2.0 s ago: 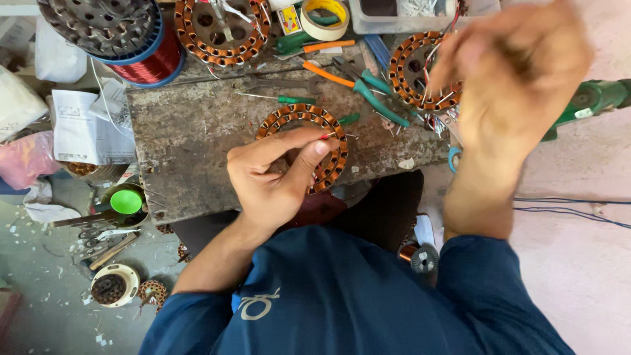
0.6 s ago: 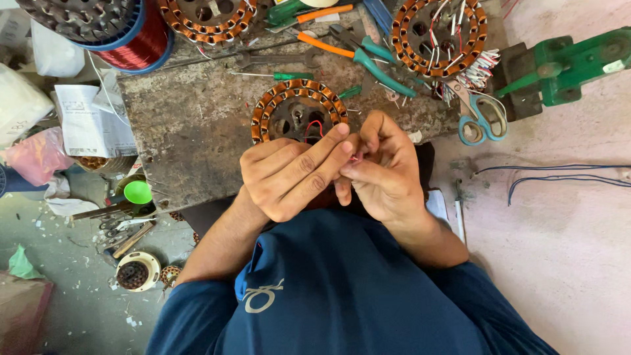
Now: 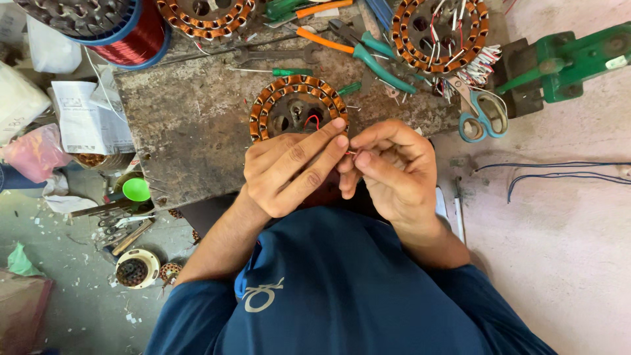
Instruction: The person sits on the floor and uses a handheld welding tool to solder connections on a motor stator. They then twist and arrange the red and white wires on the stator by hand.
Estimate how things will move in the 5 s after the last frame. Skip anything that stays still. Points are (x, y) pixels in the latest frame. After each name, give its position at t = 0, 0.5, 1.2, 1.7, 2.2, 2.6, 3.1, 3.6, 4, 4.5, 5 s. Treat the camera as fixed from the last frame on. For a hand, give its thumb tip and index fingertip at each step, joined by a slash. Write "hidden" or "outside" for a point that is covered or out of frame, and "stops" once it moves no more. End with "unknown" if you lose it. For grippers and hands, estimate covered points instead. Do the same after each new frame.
red and black lead wires: (315, 122) (317, 123) (336, 140) (318, 93) (313, 91) (315, 85) (308, 81) (314, 84) (314, 83) (317, 84) (322, 79)
left hand: (349, 154)/(340, 136) (351, 158)/(339, 138) (332, 134)/(335, 107) (319, 116)/(314, 67) (324, 85)/(310, 60) (318, 92)/(310, 77) (311, 94)/(291, 46) (323, 108)/(298, 48) (312, 108)/(298, 55) (320, 94)/(309, 59) (333, 87)/(321, 64)
right hand: (365, 154)/(361, 140) (357, 159)/(363, 140) (349, 135)/(355, 126) (330, 65)/(337, 60) (331, 61)/(337, 62) (327, 51)/(332, 55) (326, 50)/(329, 49) (335, 49)/(333, 49) (333, 49)/(335, 49) (336, 56)/(338, 59) (339, 55)/(339, 55)

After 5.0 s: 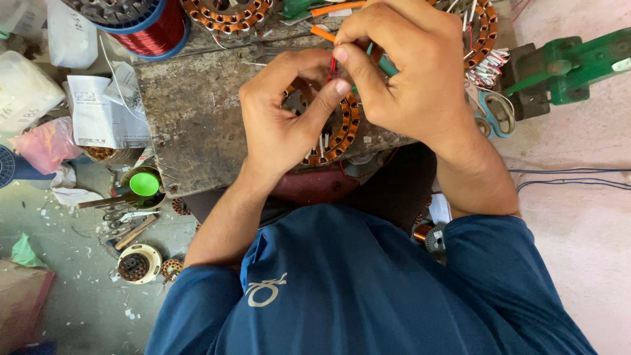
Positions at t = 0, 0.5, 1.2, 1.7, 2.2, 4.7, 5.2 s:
red and black lead wires: (332, 71) (324, 88) (316, 106) (317, 105) (316, 107) (318, 106) (322, 106)
left hand: (342, 81)/(332, 57) (330, 130)/(316, 115) (325, 138)/(316, 121) (318, 147)/(306, 144) (317, 145)/(306, 130) (326, 137)/(316, 126) (317, 138)/(317, 120)
right hand: (350, 48)/(350, 47) (342, 41)/(342, 41) (329, 50)/(321, 56) stops

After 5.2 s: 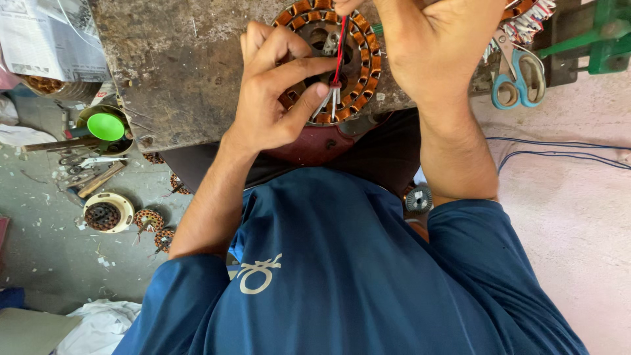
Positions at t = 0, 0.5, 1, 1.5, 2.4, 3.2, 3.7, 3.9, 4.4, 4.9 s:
red and black lead wires: (340, 51) (341, 57) (355, 65) (345, 62) (343, 68) (344, 79) (344, 83) (347, 82) stops
left hand: (329, 92)/(331, 70) (335, 94)/(336, 83) (333, 101)/(332, 85) (330, 99)/(327, 88) (333, 102)/(326, 92) (334, 99)/(336, 88) (332, 102)/(329, 96) stops

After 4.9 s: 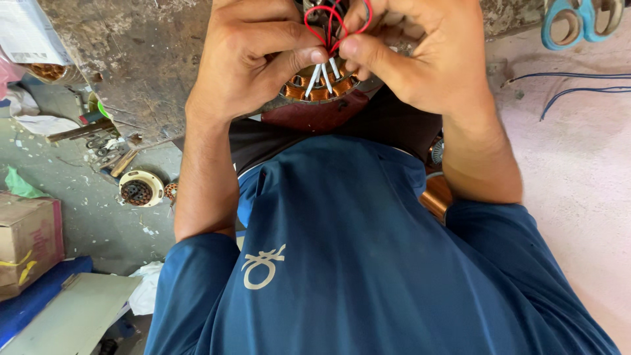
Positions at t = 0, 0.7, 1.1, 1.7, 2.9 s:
red and black lead wires: (332, 22) (325, 19) (324, 24) (319, 18) (323, 31)
left hand: (322, 56)/(314, 49) (319, 55)/(310, 42) (314, 54)/(313, 41) (311, 46)/(310, 38) (314, 56)/(314, 48)
right hand: (347, 39)/(355, 34) (332, 55)/(336, 32) (331, 57)/(342, 43) (337, 58)/(344, 60) (335, 61)/(331, 52)

